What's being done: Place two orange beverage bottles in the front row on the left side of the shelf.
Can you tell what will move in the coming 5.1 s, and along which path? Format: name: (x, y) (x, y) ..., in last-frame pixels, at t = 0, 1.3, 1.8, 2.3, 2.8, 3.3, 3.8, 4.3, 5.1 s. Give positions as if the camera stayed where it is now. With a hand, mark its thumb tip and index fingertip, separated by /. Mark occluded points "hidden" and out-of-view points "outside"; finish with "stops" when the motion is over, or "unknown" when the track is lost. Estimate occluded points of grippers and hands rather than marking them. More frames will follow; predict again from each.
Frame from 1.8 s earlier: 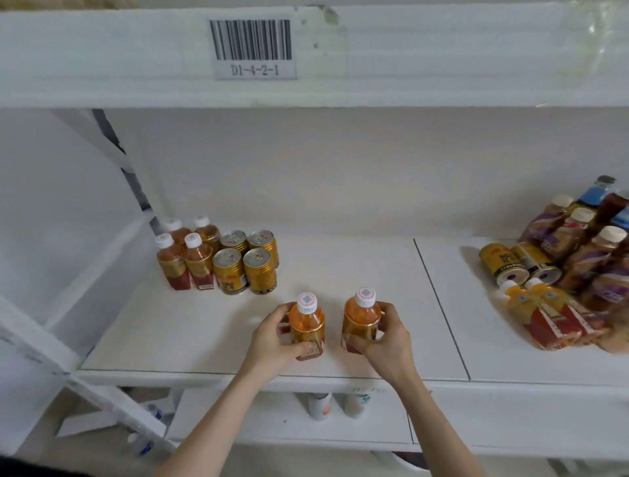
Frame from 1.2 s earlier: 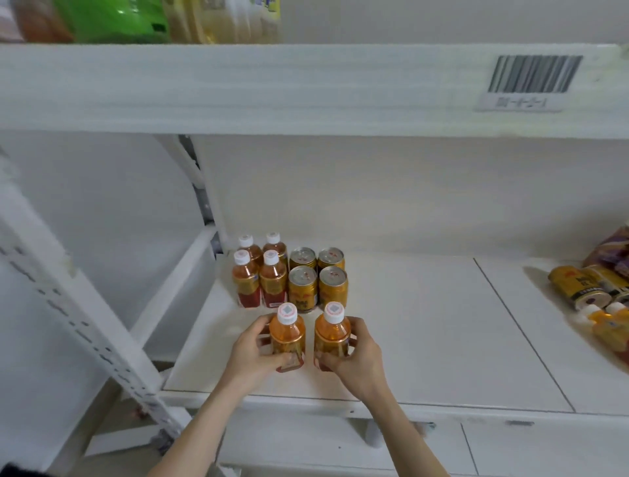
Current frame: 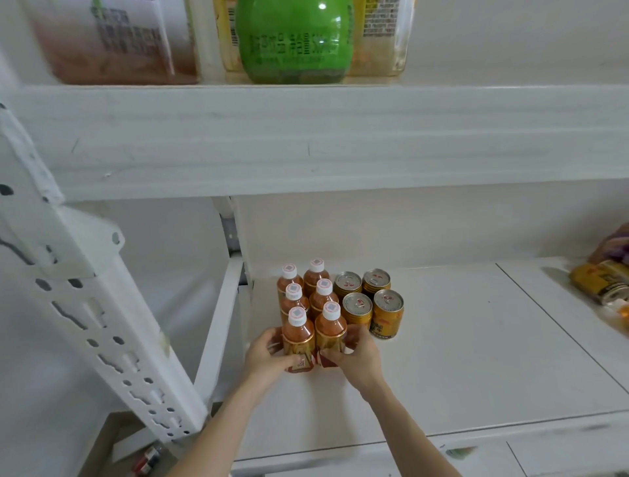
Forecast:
left hand: (304, 361)/(290, 334) (474, 410)/(450, 375) (593, 401)/(562, 366) outside outside outside outside outside outside
right hand: (323, 353)/(342, 331) (531, 395)/(532, 353) outside outside outside outside outside outside outside

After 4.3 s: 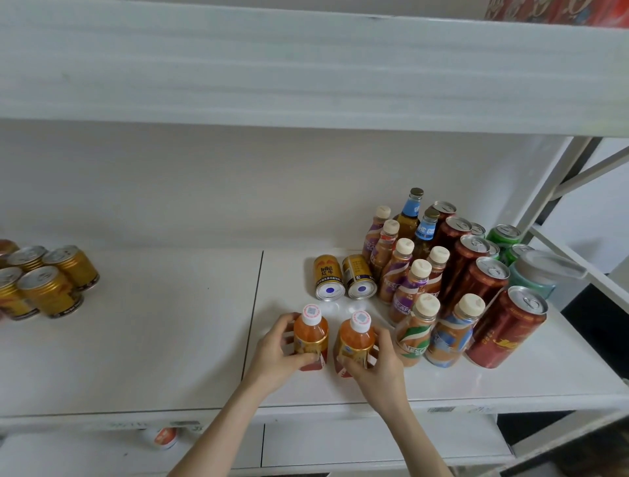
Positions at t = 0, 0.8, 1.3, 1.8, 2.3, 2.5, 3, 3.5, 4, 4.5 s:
orange beverage bottle with white cap: (311, 337) (223, 362) (106, 361) outside outside outside outside outside outside outside
orange beverage bottle with white cap: (355, 342) (273, 354) (151, 352) outside outside outside outside outside stops
left hand: (317, 361)/(306, 321) (226, 390)/(217, 344) (107, 387)/(97, 343) outside outside outside outside outside outside outside/(0, 351)
right hand: (340, 363)/(359, 334) (256, 374)/(279, 336) (132, 373)/(157, 333) outside outside outside outside outside outside (34, 386)/(83, 339)

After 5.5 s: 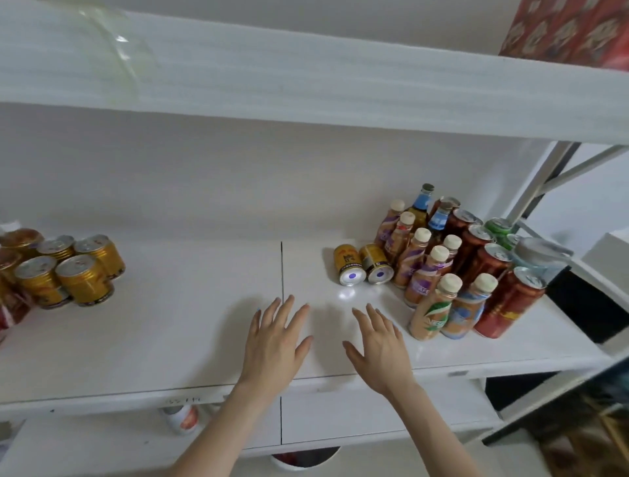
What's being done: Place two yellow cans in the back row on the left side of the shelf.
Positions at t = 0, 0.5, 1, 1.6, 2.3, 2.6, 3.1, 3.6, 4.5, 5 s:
yellow can: (349, 265) (349, 265) (347, 266) (340, 278) (340, 306) (328, 325) (223, 349) (116, 353) (36, 326) (38, 312)
yellow can: (375, 263) (375, 263) (368, 258) (371, 276) (376, 303) (369, 321) (269, 346) (151, 347) (63, 318) (60, 305)
left hand: (309, 336)/(304, 311) (342, 268)/(331, 254) (356, 263)/(332, 254) (349, 296)/(334, 268) (352, 325)/(335, 294) (342, 349)/(323, 314) (228, 378)/(214, 337) (112, 381)/(101, 339) (37, 343)/(9, 308) (37, 337)/(2, 311)
right hand: (345, 341)/(356, 310) (369, 263)/(378, 253) (364, 258)/(380, 255) (360, 289)/(391, 269) (360, 318)/(384, 299) (351, 338)/(377, 314) (248, 368)/(280, 329) (131, 369)/(165, 331) (41, 334)/(80, 302) (44, 322)/(77, 290)

